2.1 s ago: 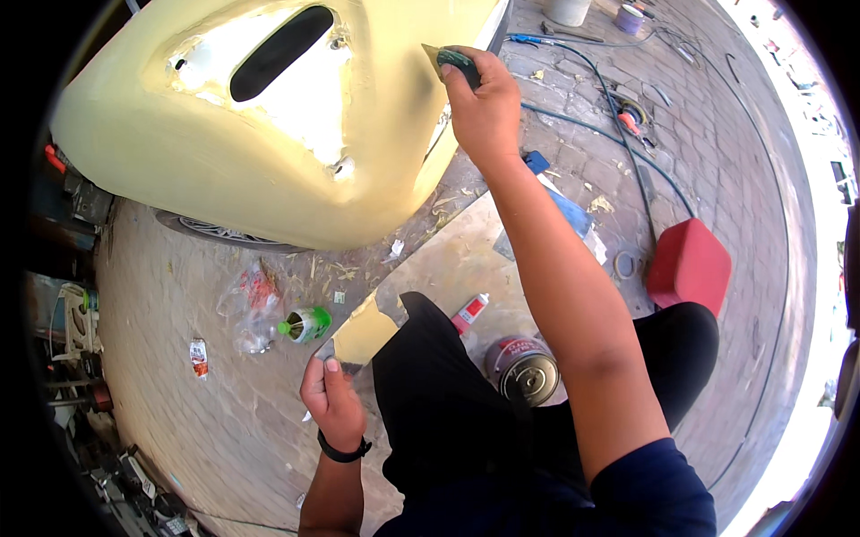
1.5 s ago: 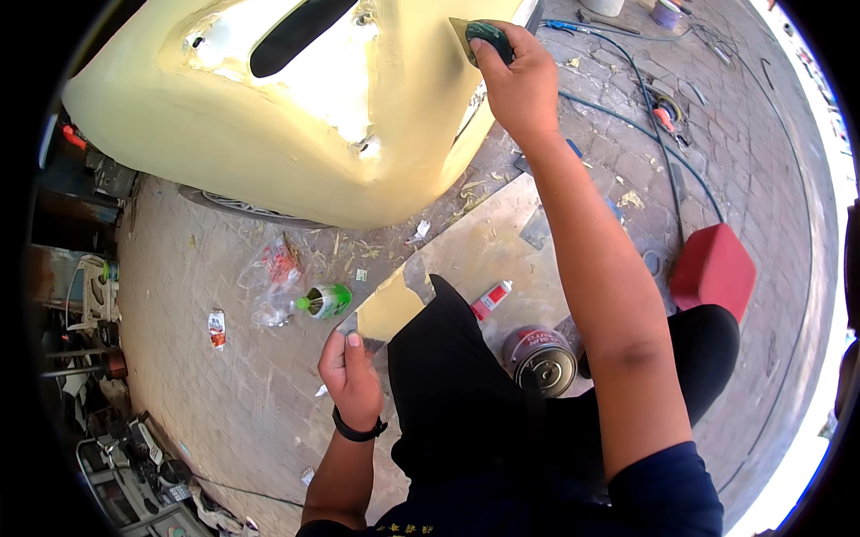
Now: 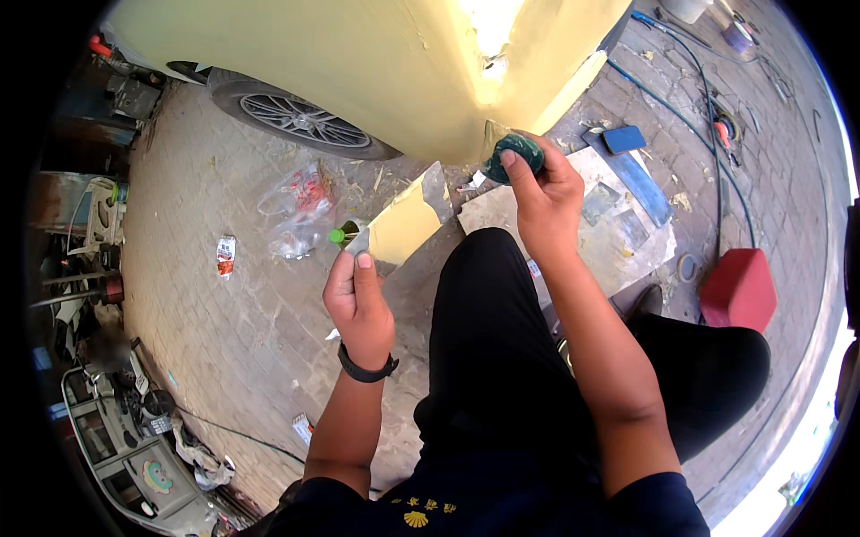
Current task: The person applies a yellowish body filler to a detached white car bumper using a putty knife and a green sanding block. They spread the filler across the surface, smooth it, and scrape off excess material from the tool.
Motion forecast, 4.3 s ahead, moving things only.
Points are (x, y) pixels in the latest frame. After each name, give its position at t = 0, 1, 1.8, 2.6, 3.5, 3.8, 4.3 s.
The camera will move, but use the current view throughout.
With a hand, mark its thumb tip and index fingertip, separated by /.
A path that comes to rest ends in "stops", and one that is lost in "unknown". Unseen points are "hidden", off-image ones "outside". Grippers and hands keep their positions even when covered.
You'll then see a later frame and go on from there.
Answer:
dark green filler spreader: (512, 154) (553, 104) (514, 135) (429, 159) (526, 192) (566, 189) (579, 216)
flat metal putty blade: (402, 223) (377, 237) (378, 241) (366, 236) (426, 198) (531, 188) (509, 223)
left hand: (362, 258)/(374, 272) (341, 267)/(354, 282) (339, 275)/(350, 295) (329, 269)/(341, 291) (390, 223)/(392, 247) (499, 203)/(505, 184) (498, 241)/(503, 218)
right hand: (507, 157)/(507, 142) (549, 107)/(555, 98) (509, 135)/(515, 123) (433, 159)/(441, 150) (527, 181)/(527, 170) (570, 181)/(568, 171) (586, 205)/(572, 192)

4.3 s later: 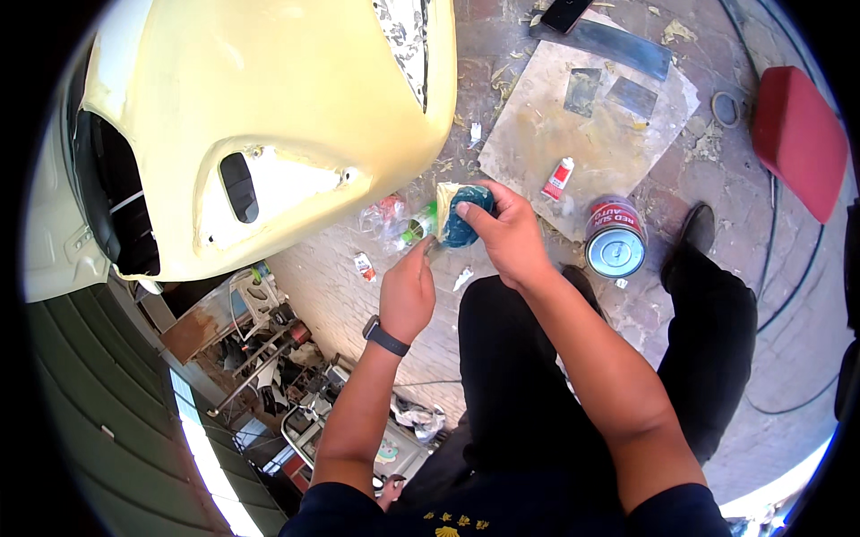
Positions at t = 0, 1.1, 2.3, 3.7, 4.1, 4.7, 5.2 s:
dark green filler spreader: (464, 215) (447, 149) (399, 186) (442, 168) (374, 209) (460, 328) (515, 408)
flat metal putty blade: (433, 239) (381, 261) (369, 259) (367, 257) (380, 269) (420, 303) (516, 382)
left hand: (425, 260)/(429, 237) (362, 265)/(370, 268) (352, 261)/(356, 267) (350, 259)/(354, 265) (348, 261)/(350, 270) (384, 308)/(398, 304) (486, 402)/(496, 393)
right hand: (460, 208)/(456, 195) (448, 148)/(451, 137) (400, 189)/(402, 173) (441, 164)/(447, 154) (373, 208)/(382, 196) (465, 330)/(473, 316) (520, 409)/(527, 391)

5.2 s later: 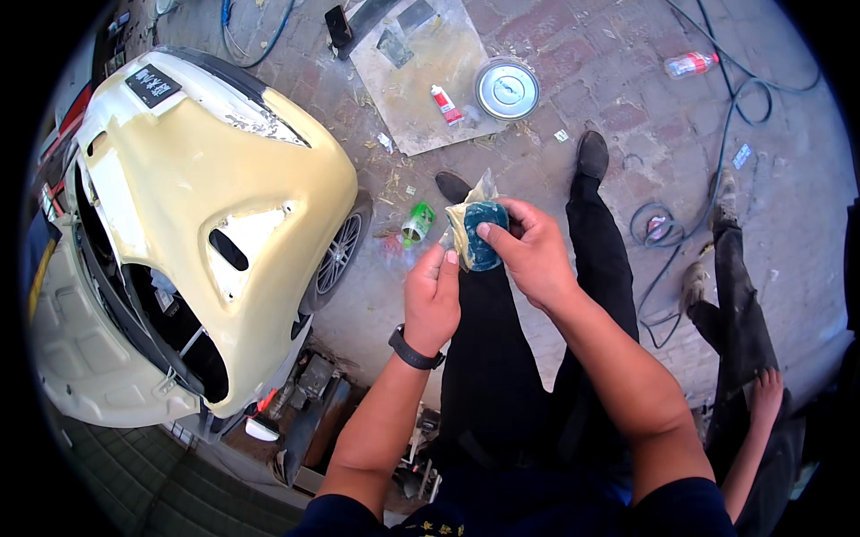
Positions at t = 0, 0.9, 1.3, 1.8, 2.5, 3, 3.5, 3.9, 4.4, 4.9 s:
dark green filler spreader: (481, 235) (707, 247) (727, 240) (756, 267) (598, 187) (413, 260) (374, 188) (365, 176) (378, 173) (364, 175)
flat metal putty blade: (464, 215) (625, 263) (620, 264) (654, 310) (520, 236) (384, 278) (365, 300) (378, 304) (378, 309) (387, 313)
left hand: (453, 252)/(467, 243) (557, 246)/(570, 238) (542, 243)/(566, 240) (588, 302)/(626, 284) (472, 284)/(485, 254) (381, 295)/(385, 272) (353, 309)/(356, 305) (366, 311)/(368, 311) (365, 313)/(367, 314) (374, 316)/(375, 316)
right hand: (480, 228)/(478, 213) (730, 253)/(712, 228) (760, 250)/(738, 210) (779, 262)/(739, 238) (618, 170)/(607, 154) (412, 251)/(412, 238) (372, 182)/(375, 173) (363, 173)/(363, 166) (374, 169)/(376, 161) (359, 170)/(359, 163)

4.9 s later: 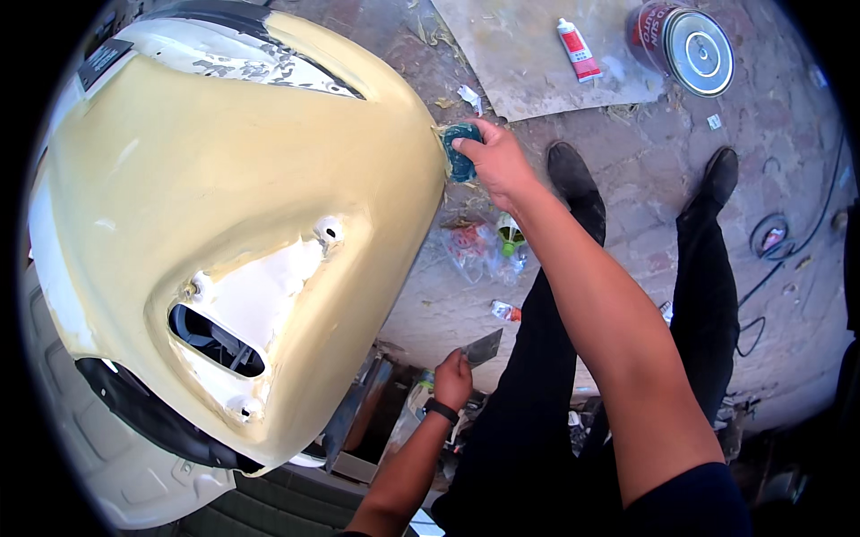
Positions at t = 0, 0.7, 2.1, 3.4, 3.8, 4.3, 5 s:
dark green filler spreader: (460, 150) (459, 190) (465, 123) (418, 161) (373, 211) (472, 141) (431, 178)
left hand: (464, 355)/(464, 353) (454, 356)/(455, 356) (460, 358)/(461, 358) (480, 358)/(481, 358) stops
right hand: (453, 142)/(448, 130) (454, 180)/(449, 167) (459, 115)/(459, 104) (417, 170)/(397, 154) (402, 205)/(375, 205) (467, 132)/(466, 119) (421, 173)/(417, 159)

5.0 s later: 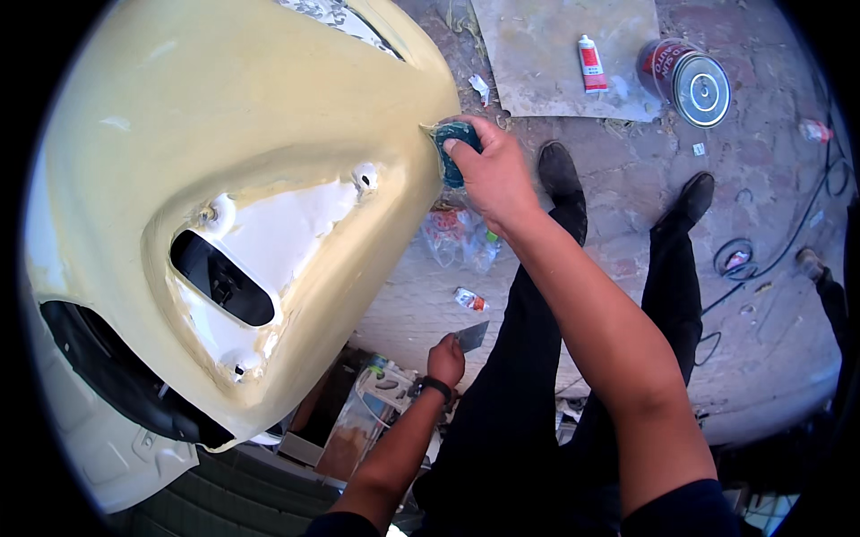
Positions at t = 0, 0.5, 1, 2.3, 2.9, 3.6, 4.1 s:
dark green filler spreader: (454, 150) (489, 163) (464, 172) (424, 243) (390, 445) hidden hidden
flat metal putty blade: (470, 337) (457, 334) (457, 333) (438, 381) (428, 395) (694, 522) (740, 502)
left hand: (456, 340)/(457, 337) (442, 337)/(441, 336) (444, 338)/(442, 333) (410, 390)/(416, 381) (387, 403)/(401, 392) outside/(683, 525) (718, 522)/(746, 488)
right hand: (447, 144)/(442, 131) (486, 154)/(483, 140) (463, 158)/(457, 146) (419, 230)/(421, 207) (398, 458)/(383, 436) unknown

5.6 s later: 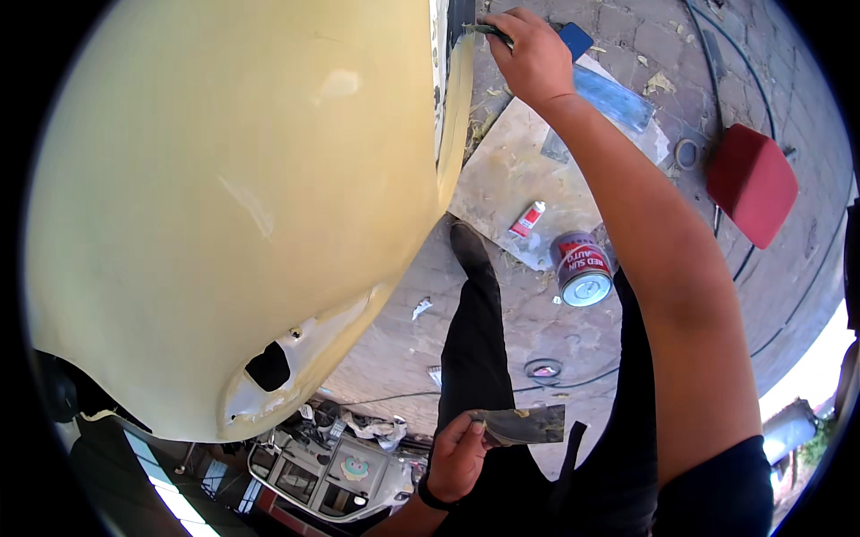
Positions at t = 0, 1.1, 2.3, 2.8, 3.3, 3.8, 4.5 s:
dark green filler spreader: (490, 32) (533, 164) (476, 78) (476, 58) (728, 331) (836, 368) hidden
flat metal putty blade: (521, 426) (521, 419) (521, 391) (530, 390) (636, 387) (795, 400) hidden
left hand: (472, 424)/(491, 418) (471, 415)/(495, 409) (475, 394)/(493, 384) (480, 393)/(501, 384) (584, 399)/(598, 381) (787, 429)/(793, 400) unknown
right hand: (493, 38)/(490, 23) (530, 161)/(527, 150) (481, 70)/(483, 61) (485, 67)/(478, 52) (746, 319)/(736, 291) unknown

